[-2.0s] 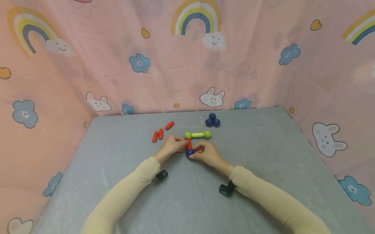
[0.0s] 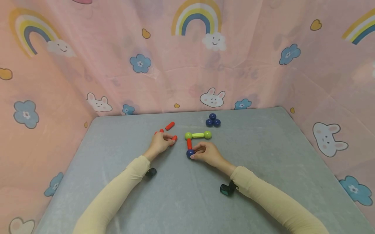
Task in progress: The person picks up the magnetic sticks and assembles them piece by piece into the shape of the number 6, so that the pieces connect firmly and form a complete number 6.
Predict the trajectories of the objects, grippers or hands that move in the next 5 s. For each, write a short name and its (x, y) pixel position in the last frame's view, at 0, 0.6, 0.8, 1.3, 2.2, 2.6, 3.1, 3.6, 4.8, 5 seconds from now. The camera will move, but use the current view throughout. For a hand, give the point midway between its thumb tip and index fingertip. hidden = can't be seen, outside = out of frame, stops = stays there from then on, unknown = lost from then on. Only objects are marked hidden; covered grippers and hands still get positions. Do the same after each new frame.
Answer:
red magnetic stick: (173, 140) (176, 146) (177, 150) (182, 160) (188, 164) stops
left hand: (180, 140) (183, 145) (184, 149) (188, 159) (194, 162) stops

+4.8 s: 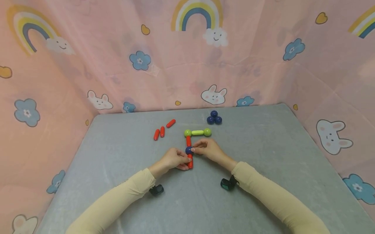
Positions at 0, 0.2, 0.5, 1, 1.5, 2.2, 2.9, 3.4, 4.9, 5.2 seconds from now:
dark blue magnetic ball: (218, 120) (218, 120) (218, 120) (218, 120) (218, 120) (218, 120) (218, 120) (219, 120) (211, 142) (206, 152)
right hand: (197, 148) (197, 149) (197, 148) (197, 149) (197, 149) (204, 139) (225, 119) (224, 118) (216, 141) (211, 151)

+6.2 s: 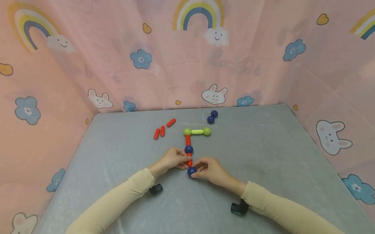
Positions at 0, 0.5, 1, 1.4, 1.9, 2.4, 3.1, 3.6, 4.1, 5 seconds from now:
left hand: (196, 159) (196, 159) (196, 159) (196, 159) (195, 159) (195, 159) (195, 159) (192, 164) (193, 169) (192, 171)
right hand: (197, 171) (197, 170) (197, 170) (197, 170) (197, 170) (202, 154) (201, 123) (199, 118) (189, 116) (179, 121)

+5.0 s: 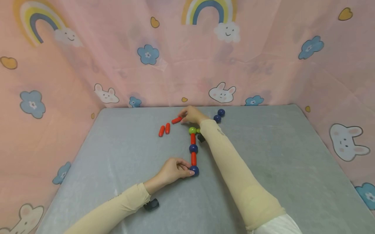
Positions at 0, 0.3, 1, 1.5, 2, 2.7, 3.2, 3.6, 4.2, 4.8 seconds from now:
red magnetic stick: (177, 120) (177, 120) (178, 119) (188, 119) (203, 140) (205, 149) stops
right hand: (185, 119) (185, 121) (186, 119) (197, 121) (212, 141) (214, 149) stops

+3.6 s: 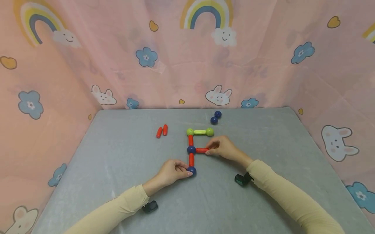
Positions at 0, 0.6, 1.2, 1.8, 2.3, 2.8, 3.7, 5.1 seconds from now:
red magnetic stick: (165, 130) (165, 130) (165, 130) (165, 130) (165, 130) (165, 130) (166, 131) (184, 129)
right hand: (211, 150) (210, 150) (210, 149) (195, 124) (176, 123) (172, 123) (174, 128) (193, 130)

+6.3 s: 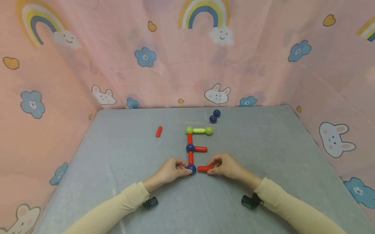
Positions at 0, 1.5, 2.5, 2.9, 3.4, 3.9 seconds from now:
left hand: (195, 169) (195, 170) (197, 151) (204, 147) stops
right hand: (212, 169) (211, 170) (211, 172) (211, 172) (217, 142) (222, 116)

